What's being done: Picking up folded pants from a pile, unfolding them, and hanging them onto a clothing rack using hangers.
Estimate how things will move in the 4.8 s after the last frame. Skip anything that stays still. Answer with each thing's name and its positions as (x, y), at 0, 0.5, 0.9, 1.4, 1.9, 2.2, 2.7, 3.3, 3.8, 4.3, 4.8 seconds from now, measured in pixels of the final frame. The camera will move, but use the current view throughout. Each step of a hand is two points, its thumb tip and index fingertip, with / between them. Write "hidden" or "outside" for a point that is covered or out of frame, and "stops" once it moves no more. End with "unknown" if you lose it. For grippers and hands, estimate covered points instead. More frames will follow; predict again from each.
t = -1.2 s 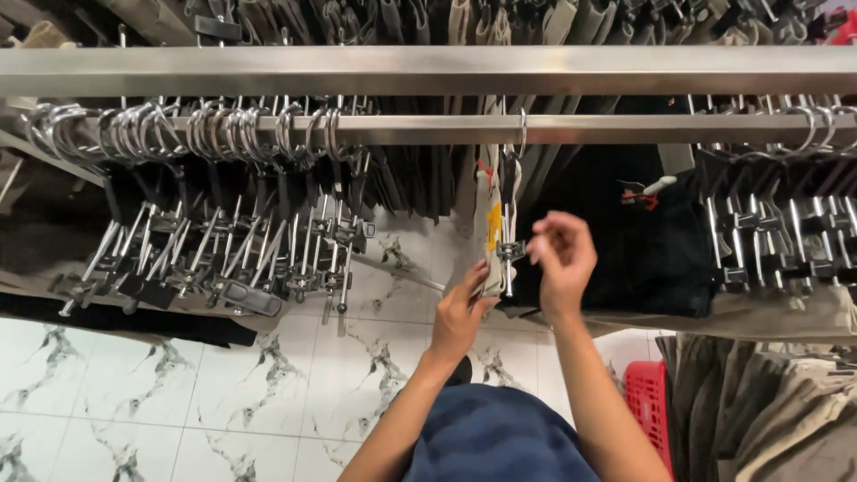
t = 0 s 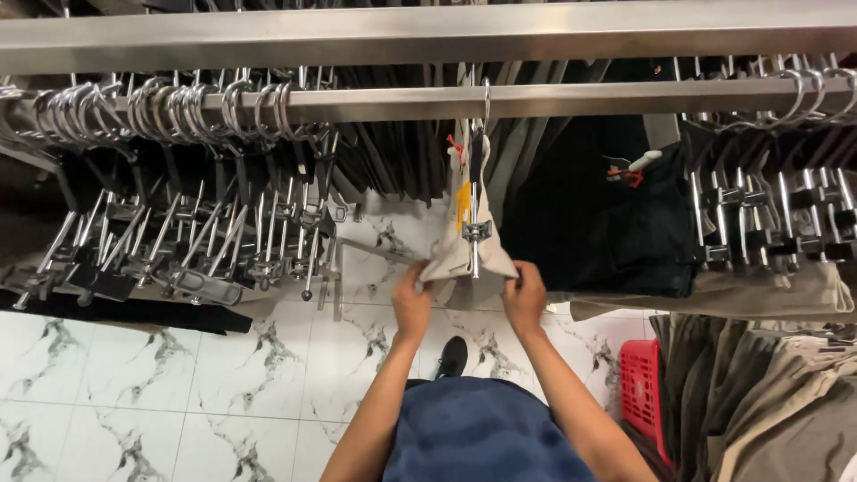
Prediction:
beige pants on clip hanger: (471, 225) (469, 225) (471, 221) (472, 226) (473, 227) (480, 226) (471, 227) (473, 215) (472, 222) (467, 220) (457, 212)
left hand: (438, 275)/(433, 261) (442, 285)/(441, 279) (447, 293)/(445, 283) (429, 284)/(424, 277) (444, 299)/(437, 291) (441, 296)/(433, 289) (440, 297)/(435, 293) (434, 293)/(430, 288) (441, 294)/(433, 286) (379, 373)/(381, 370) (410, 340)/(406, 328)
right hand: (509, 281)/(506, 265) (488, 294)/(483, 281) (482, 297)/(477, 288) (512, 290)/(508, 279) (490, 298)/(487, 288) (507, 292)/(503, 277) (495, 295)/(489, 278) (502, 289)/(494, 280) (507, 293)/(504, 285) (565, 231)/(554, 235) (483, 134)/(488, 135)

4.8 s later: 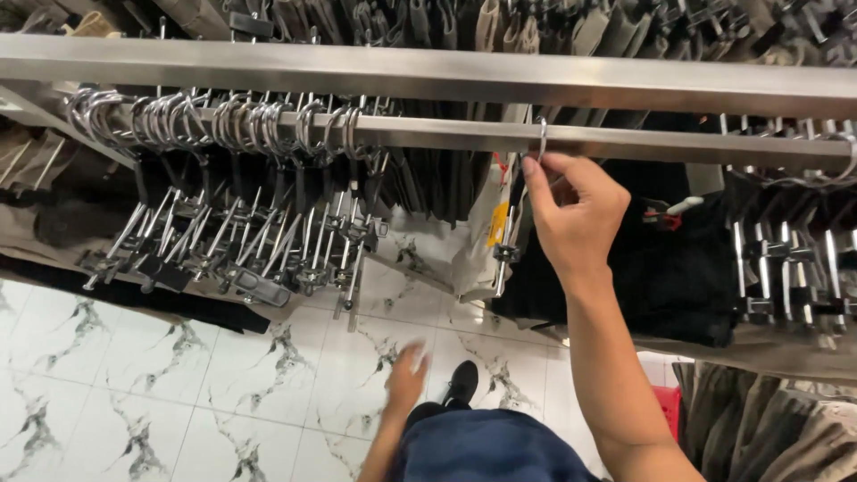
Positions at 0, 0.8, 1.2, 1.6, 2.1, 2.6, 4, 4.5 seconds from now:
beige pants on clip hanger: (494, 234) (548, 240) (594, 250) (609, 251) (614, 252) (629, 253) stops
black and metal clip hanger: hidden hidden hidden hidden hidden hidden (506, 212) (532, 196)
left hand: (425, 358)/(422, 344) (540, 311)/(546, 273) (583, 312)/(598, 281) (606, 317)/(625, 283) (519, 339)/(527, 314) (359, 421)/(356, 415) (342, 422)/(347, 416) (352, 389)/(356, 384)
right hand: (529, 163)/(532, 165) (652, 151)/(643, 181) (732, 150)/(716, 181) (779, 151)/(756, 182) (787, 166)/(801, 166) (470, 203)/(464, 194) (504, 154)/(506, 163) (550, 183)/(557, 179)

